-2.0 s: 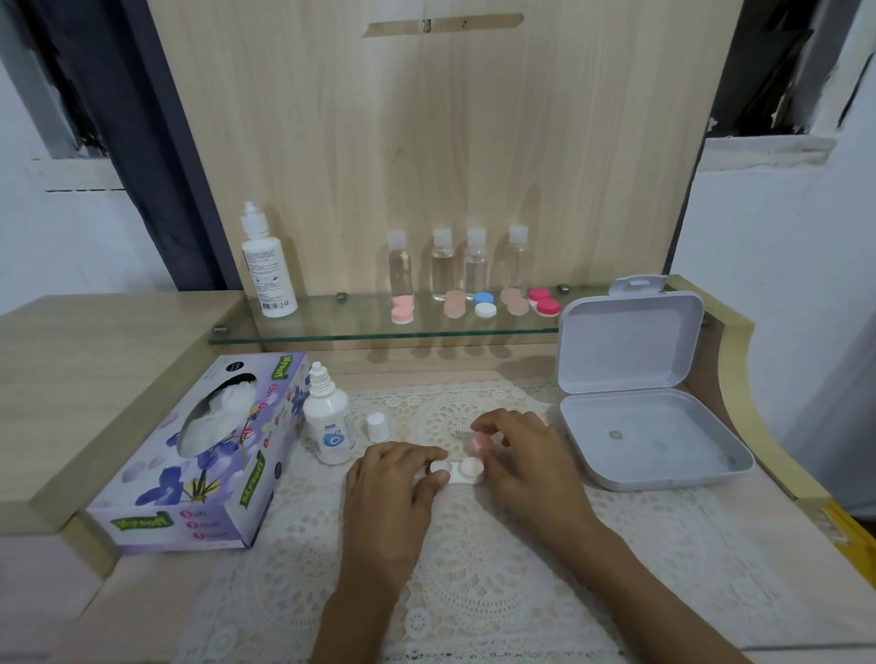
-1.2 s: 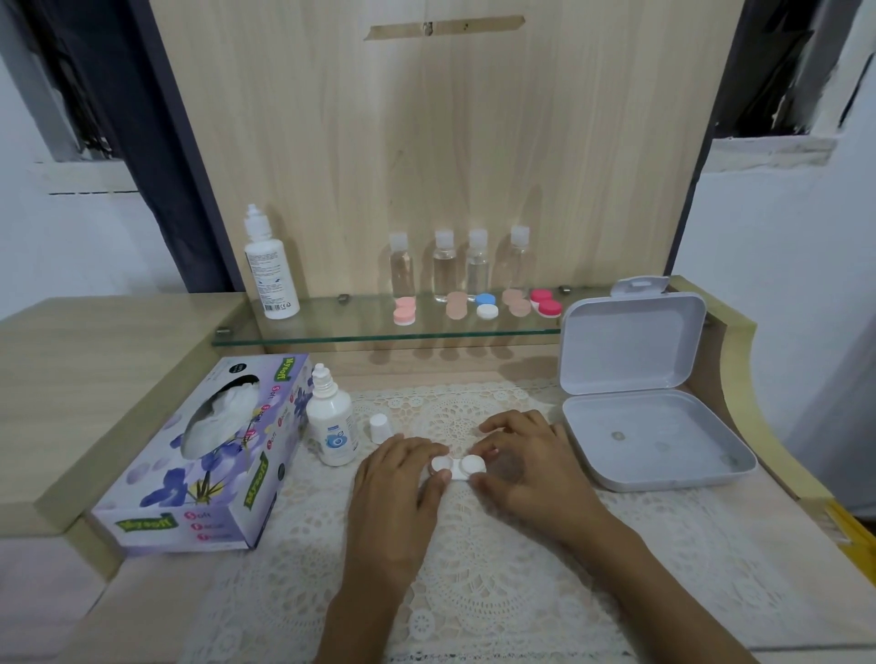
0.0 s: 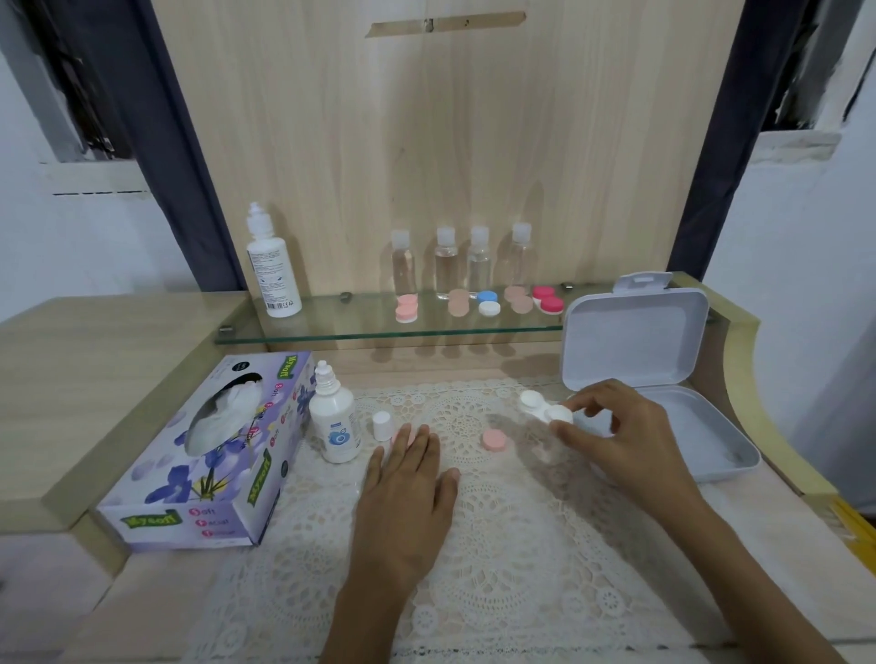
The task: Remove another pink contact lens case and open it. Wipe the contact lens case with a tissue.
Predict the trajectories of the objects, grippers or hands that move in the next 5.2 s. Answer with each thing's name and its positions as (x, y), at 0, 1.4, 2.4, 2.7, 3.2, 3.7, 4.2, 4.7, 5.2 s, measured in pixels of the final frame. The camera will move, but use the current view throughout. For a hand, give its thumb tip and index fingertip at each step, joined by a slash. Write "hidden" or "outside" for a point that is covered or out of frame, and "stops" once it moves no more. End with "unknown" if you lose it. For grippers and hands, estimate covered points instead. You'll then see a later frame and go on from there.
white contact lens case base: (545, 409) (616, 392) (469, 467) stops
white tissue: (226, 420) (226, 420) (226, 420) (226, 420) (226, 420) (253, 398) (254, 395) (213, 369) (415, 413)
left hand: (455, 458)/(434, 415) (451, 458)/(434, 415) (461, 471)/(455, 451) (418, 436)/(426, 428) (224, 411)/(234, 399) (233, 411)/(226, 425) (225, 389)/(216, 413) (148, 346)/(168, 352) (392, 410)/(403, 404)
right hand: (551, 426)/(563, 415) (626, 408)/(635, 390) (479, 475)/(478, 449) stops

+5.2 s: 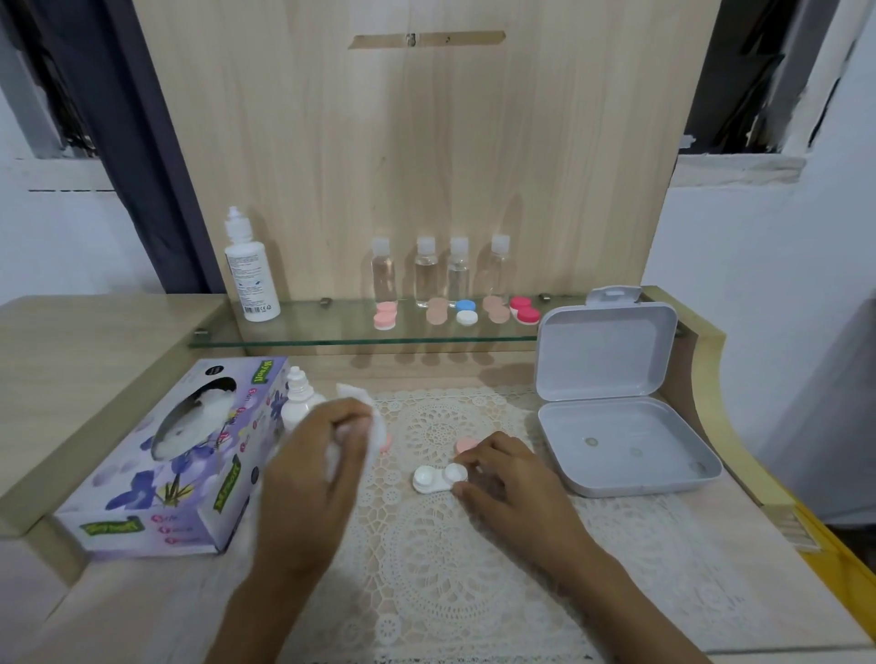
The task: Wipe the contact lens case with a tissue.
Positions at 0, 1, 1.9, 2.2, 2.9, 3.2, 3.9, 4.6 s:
white tissue: (359, 422) (422, 474) (417, 462) (423, 470) (427, 470) (423, 473) (427, 475) (427, 466)
left hand: (360, 418)/(372, 411) (437, 480)/(424, 483) (424, 451)/(410, 471) (437, 476)/(429, 479) (432, 487)/(421, 473) stops

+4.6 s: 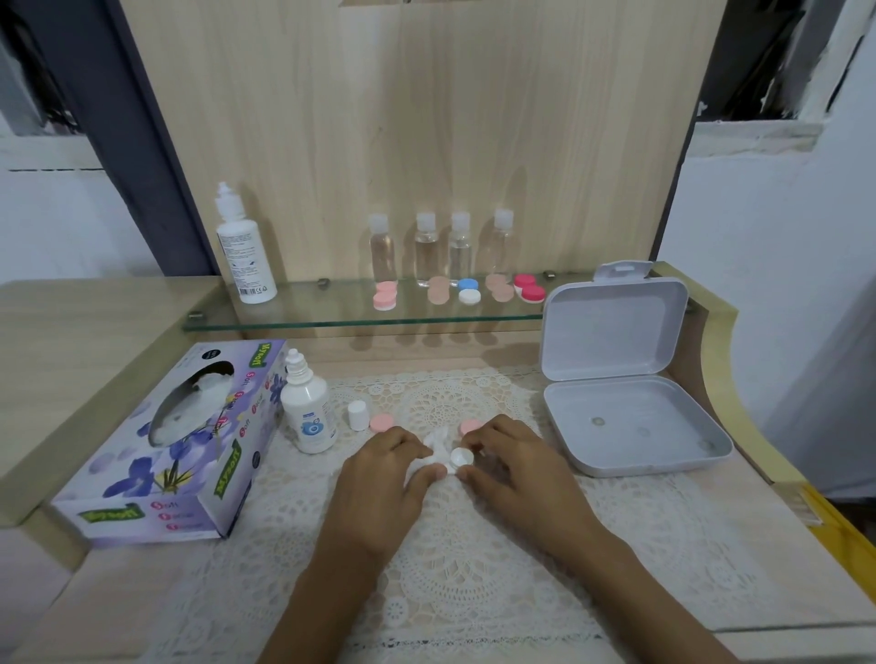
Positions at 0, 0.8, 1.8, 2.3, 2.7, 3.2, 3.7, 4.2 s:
white tissue: (433, 449) (433, 455) (413, 450) (409, 455) (395, 452) (420, 432) (463, 450) (515, 436)
left hand: (441, 465)/(431, 455) (442, 468)/(435, 459) (435, 457)/(435, 433) (431, 459)/(423, 451) (419, 441)/(405, 441) (408, 424)/(422, 410) (442, 451)/(446, 429) (446, 470)/(445, 447)
right hand: (457, 463)/(455, 437) (458, 464)/(457, 441) (459, 466)/(453, 444) (455, 467)/(453, 445) (458, 463)/(459, 445) (450, 468)/(457, 434) (480, 435)/(479, 436) (482, 428)/(506, 427)

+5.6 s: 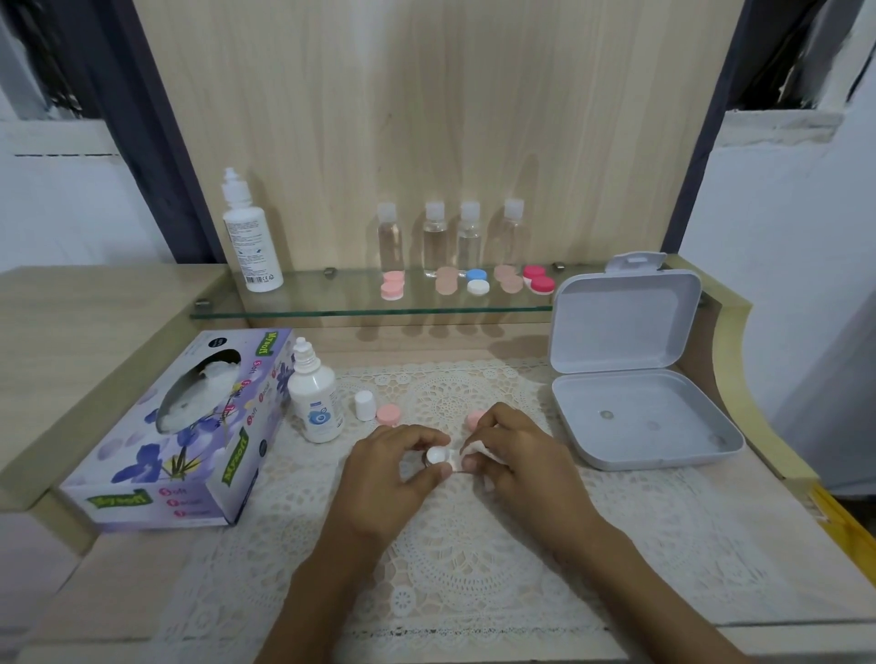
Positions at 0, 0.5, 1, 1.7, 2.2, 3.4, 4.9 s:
white contact lens case base: (446, 457) (447, 458) (445, 457) (455, 459) (444, 457) (459, 443) (452, 455)
white tissue: (474, 452) (491, 457) (474, 467) (502, 449) (470, 455) (507, 448) (505, 444)
right hand: (463, 451)/(462, 445) (480, 442)/(481, 436) (459, 470)/(466, 463) (485, 437)/(487, 430) (452, 456)/(448, 434) (488, 422)/(473, 438) (486, 428)/(483, 423)

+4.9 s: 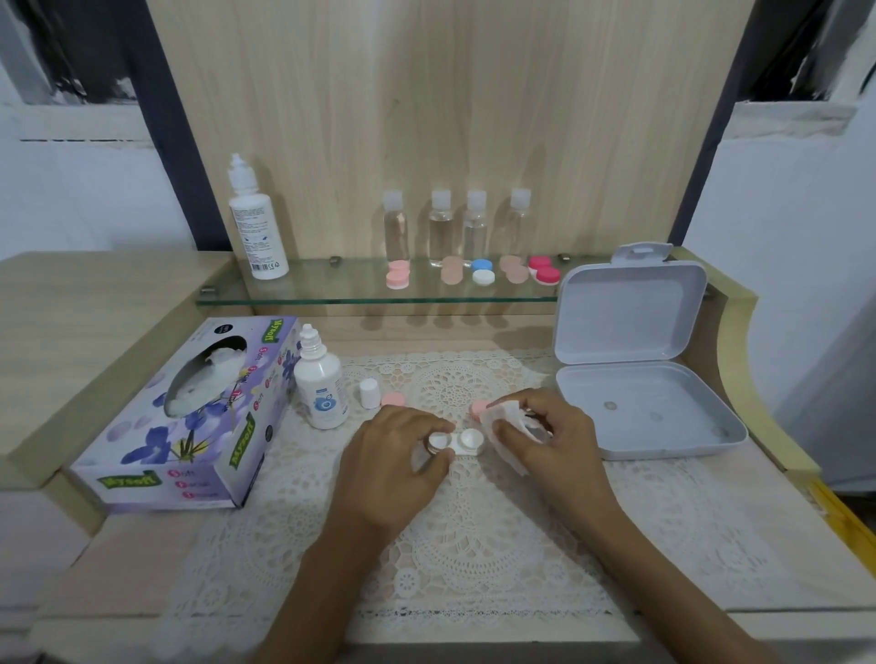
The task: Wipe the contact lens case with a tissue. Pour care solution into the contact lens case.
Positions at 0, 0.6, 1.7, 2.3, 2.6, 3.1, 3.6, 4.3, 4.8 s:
white tissue: (509, 433) (497, 438) outside outside outside outside outside hidden hidden
left hand: (453, 449)/(454, 426) (407, 439)/(415, 422) outside outside outside outside outside/(20, 624) (430, 445)/(442, 406) (414, 419)/(423, 400)
right hand: (490, 416)/(488, 411) (483, 418)/(486, 412) outside outside outside outside outside (466, 443)/(462, 416) (459, 440)/(459, 420)

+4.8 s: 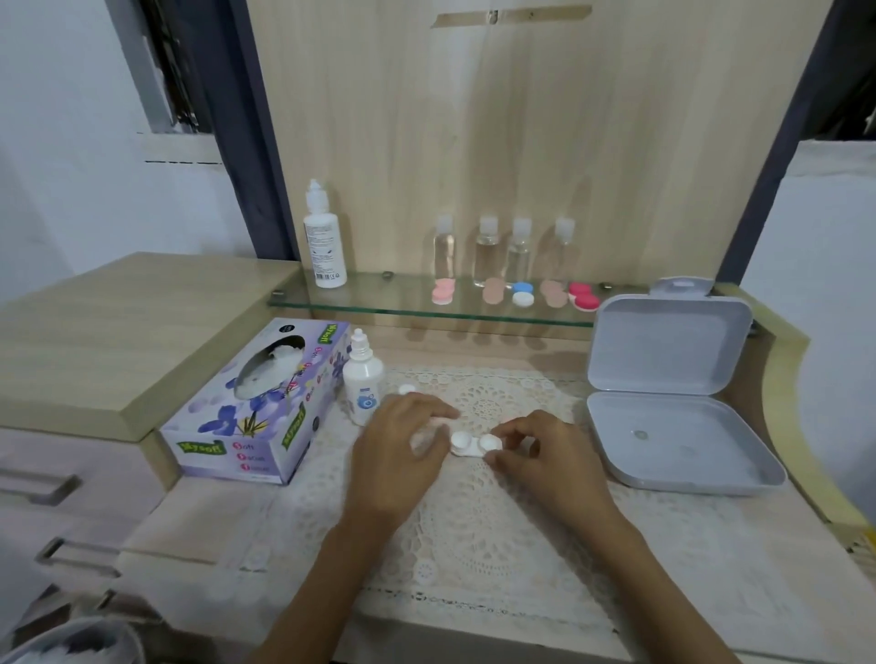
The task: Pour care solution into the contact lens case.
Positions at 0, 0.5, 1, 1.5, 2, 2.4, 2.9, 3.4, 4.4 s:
small white solution bottle with blue label: (364, 383) (373, 377) (400, 401) (409, 413) (409, 414) (409, 412) (408, 413) (420, 406) (440, 412)
left hand: (445, 423)/(455, 407) (396, 392)/(371, 370) (383, 421)/(403, 376) (384, 436)/(414, 392) (389, 436)/(417, 394) (398, 431)/(416, 392) (392, 431)/(413, 393) (418, 427)/(422, 384) (417, 410)/(443, 392)

